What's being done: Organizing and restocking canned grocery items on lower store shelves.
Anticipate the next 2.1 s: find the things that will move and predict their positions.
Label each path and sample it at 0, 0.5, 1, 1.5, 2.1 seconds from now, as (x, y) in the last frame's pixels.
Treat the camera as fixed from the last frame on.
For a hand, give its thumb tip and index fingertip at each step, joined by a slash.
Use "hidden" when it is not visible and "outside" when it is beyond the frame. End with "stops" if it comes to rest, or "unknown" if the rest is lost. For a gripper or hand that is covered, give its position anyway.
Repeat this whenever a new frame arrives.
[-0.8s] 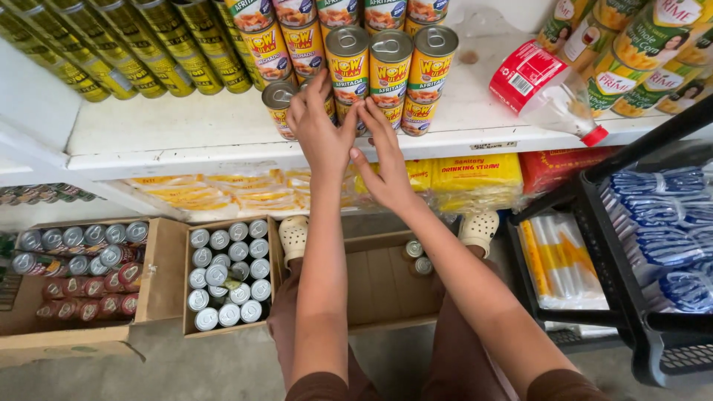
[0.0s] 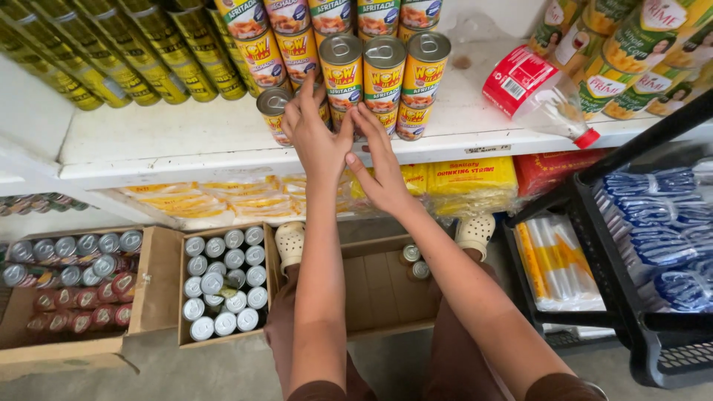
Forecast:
left hand: (351, 108)/(306, 72) (350, 109)/(319, 77) (349, 111)/(311, 80) (385, 187)/(378, 168) (400, 273)/(401, 250)
right hand: (346, 153)/(354, 109) (347, 154)/(355, 109) (350, 161)/(357, 114) (385, 224)/(386, 185) (414, 260)/(411, 249)

